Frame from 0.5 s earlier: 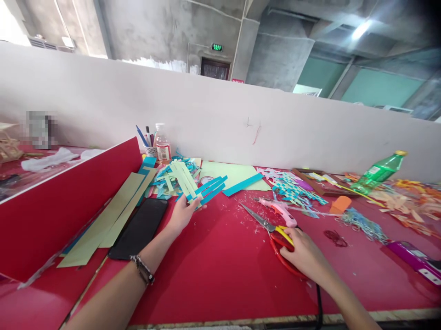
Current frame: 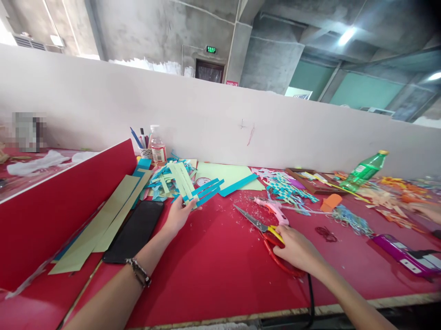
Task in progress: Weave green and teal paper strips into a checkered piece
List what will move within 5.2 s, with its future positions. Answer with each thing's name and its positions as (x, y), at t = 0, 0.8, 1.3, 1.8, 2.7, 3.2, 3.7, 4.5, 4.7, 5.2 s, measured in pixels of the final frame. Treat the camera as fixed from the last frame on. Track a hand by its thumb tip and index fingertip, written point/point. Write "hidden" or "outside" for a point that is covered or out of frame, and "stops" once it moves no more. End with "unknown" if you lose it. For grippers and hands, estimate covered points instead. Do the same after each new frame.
red and yellow scissors: (264, 229) (277, 213) (269, 186) (234, 213) (234, 218) (234, 218) (237, 210) (235, 212) stops
right hand: (279, 245)/(276, 238) (282, 219)/(276, 222) (260, 192)/(260, 200) (231, 220)/(237, 216) (231, 226)/(241, 227) (231, 227)/(241, 228) (236, 220)/(249, 221) (232, 223)/(237, 214) stops

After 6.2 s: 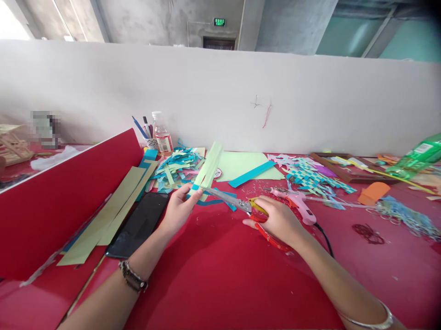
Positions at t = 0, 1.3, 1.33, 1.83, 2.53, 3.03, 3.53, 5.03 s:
red and yellow scissors: (248, 208) (266, 193) (266, 192) (267, 190) (257, 206) (251, 209) (250, 210) (249, 205)
green and teal woven paper piece: (198, 186) (183, 183) (183, 182) (196, 166) (190, 153) (194, 160) (196, 163) (194, 156)
left hand: (203, 190)/(198, 197) (190, 181)/(190, 185) (188, 180)/(190, 185) (202, 170)/(197, 168) (195, 149)/(177, 155) (202, 154)/(187, 161) (204, 158)/(188, 165) (198, 149)/(181, 155)
right hand: (246, 219)/(250, 210) (258, 202)/(272, 207) (258, 202)/(272, 207) (257, 200)/(272, 206) (255, 219)/(264, 216) (253, 225)/(263, 220) (252, 226)/(264, 222) (250, 229)/(254, 212)

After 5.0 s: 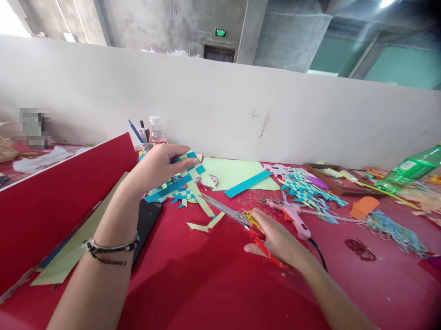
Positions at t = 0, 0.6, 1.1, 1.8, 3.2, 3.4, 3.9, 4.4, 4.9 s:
red and yellow scissors: (245, 219) (243, 223) (243, 223) (244, 223) (253, 201) (253, 210) (249, 219) stops
green and teal woven paper piece: (191, 169) (197, 171) (196, 171) (192, 170) (194, 176) (194, 176) (195, 180) (191, 185) (189, 187)
left hand: (196, 161)/(177, 167) (203, 167)/(187, 174) (203, 168)/(189, 175) (198, 163)/(183, 172) (200, 163)/(191, 173) (199, 165)/(189, 173) (201, 168)/(190, 175) (196, 172)/(174, 182) (196, 173)/(182, 184)
right hand: (246, 245)/(249, 227) (243, 239)/(246, 230) (242, 240)/(249, 233) (244, 236)/(255, 234) (249, 228)/(252, 221) (251, 227)/(255, 225) (247, 235)/(255, 232) (247, 235)/(256, 231) (246, 239)/(255, 233)

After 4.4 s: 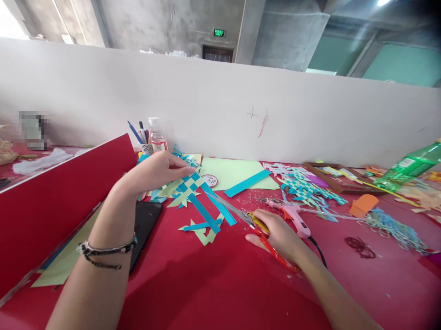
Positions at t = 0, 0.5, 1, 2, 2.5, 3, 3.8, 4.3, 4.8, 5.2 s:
red and yellow scissors: (249, 219) (248, 222) (246, 223) (247, 225) (246, 223) (242, 222) (241, 225) (242, 226) (243, 222) (244, 220)
green and teal woven paper piece: (189, 185) (188, 186) (190, 188) (190, 189) (181, 180) (187, 179) (191, 185) (191, 185) (189, 185) (186, 186)
left hand: (194, 172)/(173, 182) (194, 173)/(181, 183) (196, 174)/(179, 187) (196, 175)/(180, 187) (184, 169)/(175, 180) (192, 167)/(176, 179) (196, 170)/(182, 181) (196, 169)/(185, 181) unknown
right hand: (246, 234)/(256, 230) (246, 237)/(254, 232) (244, 238)/(254, 234) (244, 238)/(260, 238) (245, 239)/(259, 235) (243, 248)/(243, 228) (240, 242)/(244, 235) (240, 242)/(248, 236) (242, 232)/(252, 233) (244, 229)/(254, 228)

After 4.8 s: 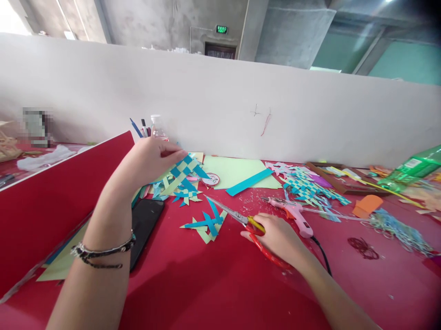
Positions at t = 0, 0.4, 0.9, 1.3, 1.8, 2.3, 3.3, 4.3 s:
green and teal woven paper piece: (192, 184) (190, 184) (192, 188) (181, 176) (186, 190) (190, 194) (190, 213) (190, 213)
teal paper offcuts: (209, 221) (209, 221) (209, 221) (209, 221) (209, 221) (209, 221) (217, 223) (214, 259)
right hand: (244, 231)/(255, 232) (247, 228)/(256, 227) (249, 230)/(255, 226) stops

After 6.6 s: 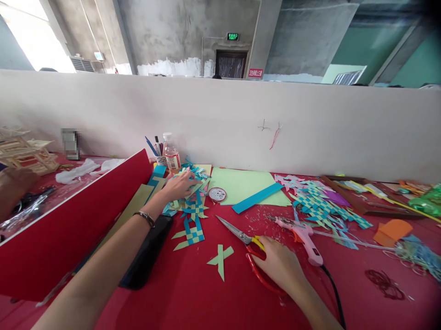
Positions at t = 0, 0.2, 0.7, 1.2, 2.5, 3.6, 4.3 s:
pale green paper offcuts: (220, 258) (220, 258) (220, 258) (220, 258) (227, 265) (233, 277) (177, 165)
left hand: (193, 187)/(199, 181) (192, 200)/(203, 194) (196, 189)/(199, 189) (195, 177)/(196, 177) (222, 265)/(224, 264) (237, 283)/(235, 278) (191, 177)/(188, 162)

